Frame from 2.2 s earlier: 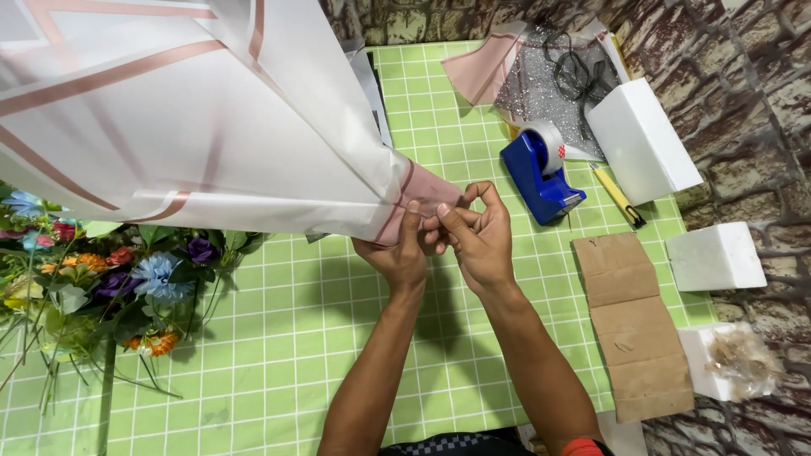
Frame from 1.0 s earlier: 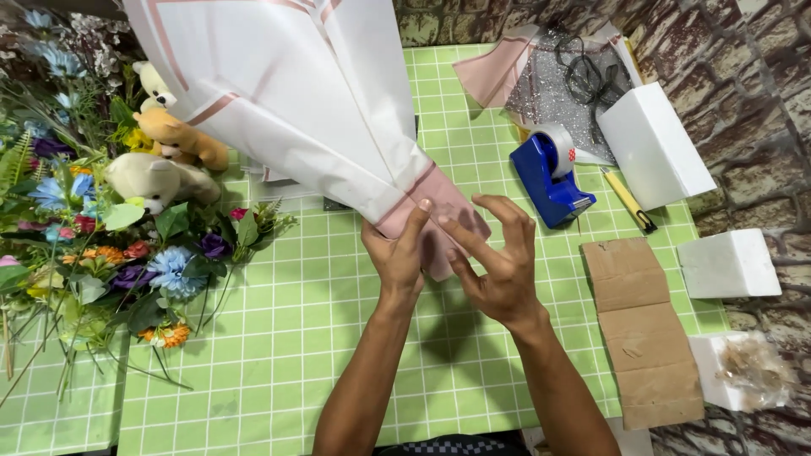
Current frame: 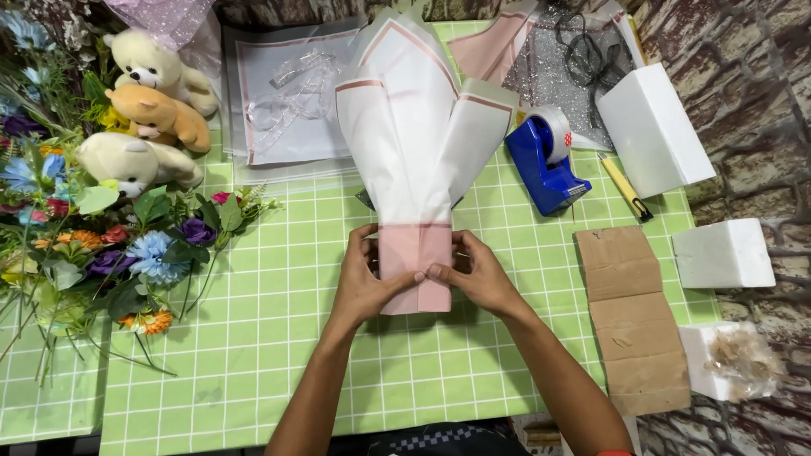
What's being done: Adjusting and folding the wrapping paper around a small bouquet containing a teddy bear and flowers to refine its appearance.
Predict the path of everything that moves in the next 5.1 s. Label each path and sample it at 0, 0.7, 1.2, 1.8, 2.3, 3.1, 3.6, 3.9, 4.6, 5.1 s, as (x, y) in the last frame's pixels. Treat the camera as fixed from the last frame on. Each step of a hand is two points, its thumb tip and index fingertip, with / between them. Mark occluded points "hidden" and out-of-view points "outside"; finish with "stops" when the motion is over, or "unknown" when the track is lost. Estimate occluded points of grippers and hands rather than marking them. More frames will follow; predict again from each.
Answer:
teddy bear bouquet in white and pink wrapping: (416, 171) (403, 182) stops
left hand: (421, 279)/(375, 226) (425, 261)/(418, 227) (422, 256)/(425, 232) (425, 260)/(420, 227) (423, 260)/(415, 223) (425, 262)/(411, 222) (426, 263)/(410, 220) (426, 263)/(409, 220) (422, 261)/(411, 236) (419, 258)/(416, 243)
right hand: (428, 269)/(437, 242) (579, 180)/(599, 156) (571, 168)/(562, 176) (575, 203)/(573, 206) (582, 205)/(580, 209) (426, 234)/(409, 213) (418, 233)/(412, 211) (416, 232)/(415, 210) (489, 220)/(504, 217) (591, 175)/(576, 172)

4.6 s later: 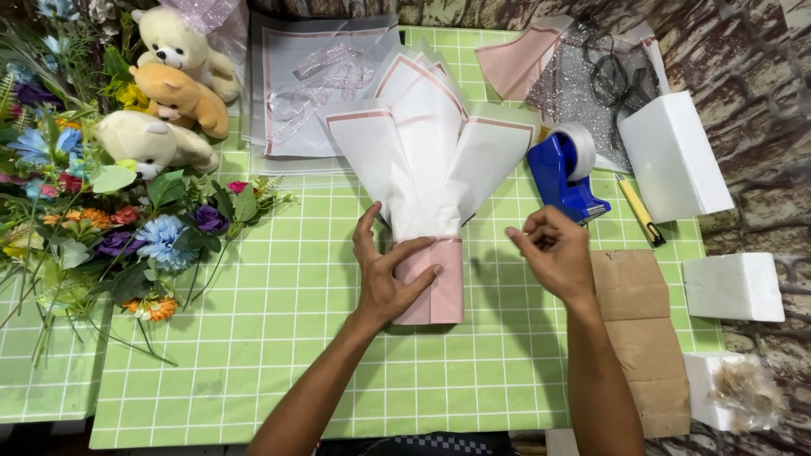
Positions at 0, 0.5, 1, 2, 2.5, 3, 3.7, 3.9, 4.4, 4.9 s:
teddy bear bouquet in white and pink wrapping: (427, 187) (429, 187) (431, 187) (428, 187) (428, 187) (428, 185) (428, 185) (428, 187) (426, 184) (489, 159)
left hand: (440, 268)/(431, 242) (437, 264)/(436, 249) (440, 271)/(439, 253) (450, 316)/(439, 253) (444, 326)/(440, 253) (445, 325)/(439, 253) (449, 328)/(440, 252) (450, 318)/(439, 251) (447, 277)/(388, 224) (459, 308)/(412, 239)
right hand: (509, 232)/(524, 231) (612, 196)/(597, 191) (609, 198)/(607, 202) (582, 246)/(583, 248) (443, 296)/(443, 307) (438, 300)/(445, 306) (454, 306)/(475, 298) (471, 291)/(478, 283) (456, 242)/(452, 239) (466, 257)/(476, 202)

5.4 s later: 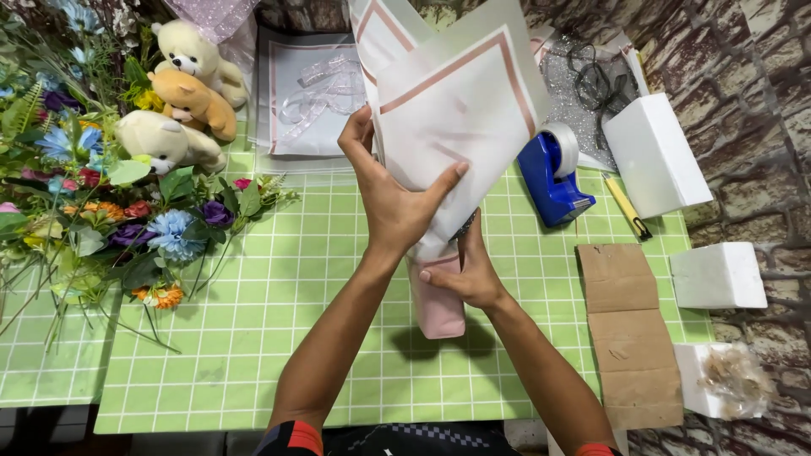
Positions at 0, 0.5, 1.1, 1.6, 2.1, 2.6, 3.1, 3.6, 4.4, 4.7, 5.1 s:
teddy bear bouquet in white and pink wrapping: (446, 158) (453, 158) (468, 166) (426, 175) (441, 195) (440, 171) (439, 188) (488, 133) (432, 184) (423, 203) (419, 213)
left hand: (464, 167)/(362, 107) (448, 164)/(378, 105) (446, 238)/(369, 175) (438, 262)/(376, 192) (447, 292)/(398, 211) (447, 286)/(385, 196) (446, 200)/(388, 141) (468, 263)/(404, 200) (418, 267)/(397, 203) (393, 201)/(384, 163) (305, 182)/(370, 147)
right hand: (417, 276)/(446, 199) (423, 282)/(452, 196) (460, 277)/(445, 221) (485, 210)/(518, 193) (480, 198)/(545, 118) (457, 322)/(457, 235) (418, 297)/(437, 259) (437, 238)/(485, 216) (439, 261)/(461, 198) (439, 278)/(454, 211) (435, 292)/(442, 222)

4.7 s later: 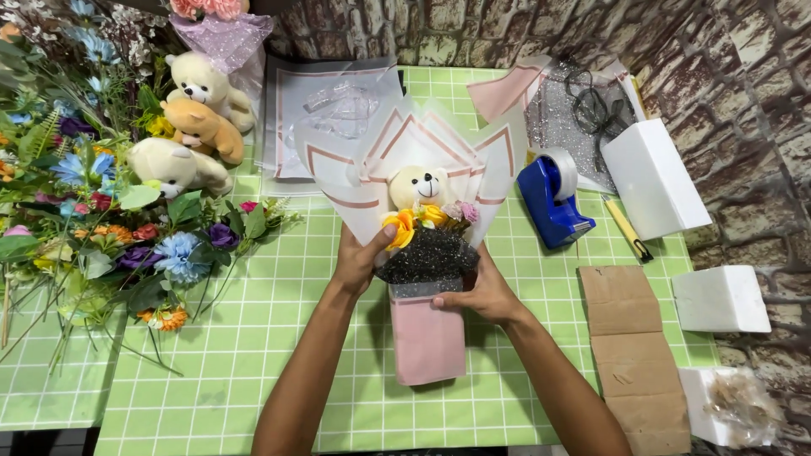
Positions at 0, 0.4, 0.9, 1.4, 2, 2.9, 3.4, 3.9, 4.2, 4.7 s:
teddy bear bouquet in white and pink wrapping: (424, 228) (421, 238) (421, 241) (424, 235) (422, 238) (430, 240) (426, 237) (431, 204) (434, 177) (436, 151)
left hand: (395, 227)/(386, 190) (309, 209)/(373, 174) (342, 202)/(373, 173) (350, 197)/(369, 180) (410, 271)/(385, 232) (395, 232)/(391, 198) (388, 244)/(366, 203) (430, 272)/(405, 215) (430, 242)/(410, 195) (429, 240)/(396, 169)
right hand: (441, 302)/(455, 234) (437, 316)/(444, 245) (438, 325)/(440, 251) (441, 314)/(450, 245) (439, 280)/(451, 234) (504, 226)/(472, 204) (470, 240)/(467, 209) (443, 284)/(483, 206) (437, 262)/(447, 195) (428, 245)/(452, 177)

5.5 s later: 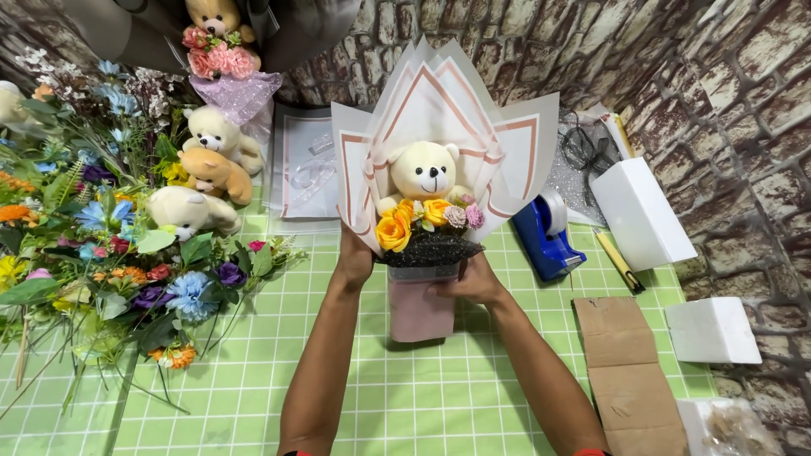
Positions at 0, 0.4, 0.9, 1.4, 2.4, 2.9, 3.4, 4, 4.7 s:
teddy bear bouquet in white and pink wrapping: (427, 209) (423, 214) (422, 217) (418, 224) (405, 237) (403, 244) (431, 214) stops
left hand: (334, 200)/(389, 179) (335, 201)/(392, 177) (302, 240)/(353, 216) (286, 260)/(343, 231) unknown
right hand: (428, 294)/(429, 246) (429, 297)/(425, 253) (432, 300)/(426, 251) (433, 308)/(423, 255) (428, 320)/(412, 268) (432, 323)/(414, 272) (434, 308)/(429, 260) (435, 302)/(433, 254) (436, 295)/(435, 257)

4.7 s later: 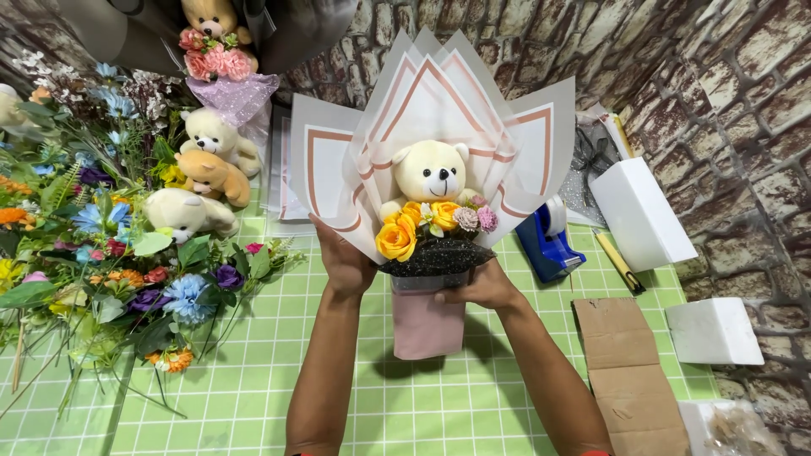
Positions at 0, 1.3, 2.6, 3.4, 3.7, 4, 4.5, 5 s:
teddy bear bouquet in white and pink wrapping: (431, 213) (435, 197) (429, 192) (432, 208) (436, 203) (445, 203) (485, 199) (502, 195)
left hand: (307, 218)/(364, 167) (444, 279)/(418, 223) (442, 287)/(423, 233) (320, 172)/(389, 134) (358, 170)/(348, 160) (367, 202)/(351, 191) (389, 222)/(385, 215) (403, 228)/(396, 239)
right hand: (436, 298)/(435, 260) (496, 224)/(483, 214) (445, 287)/(461, 217) (435, 291)/(440, 234) (439, 289)/(442, 238) (447, 291)/(450, 253) (499, 276)/(450, 237) (522, 259)/(466, 240)

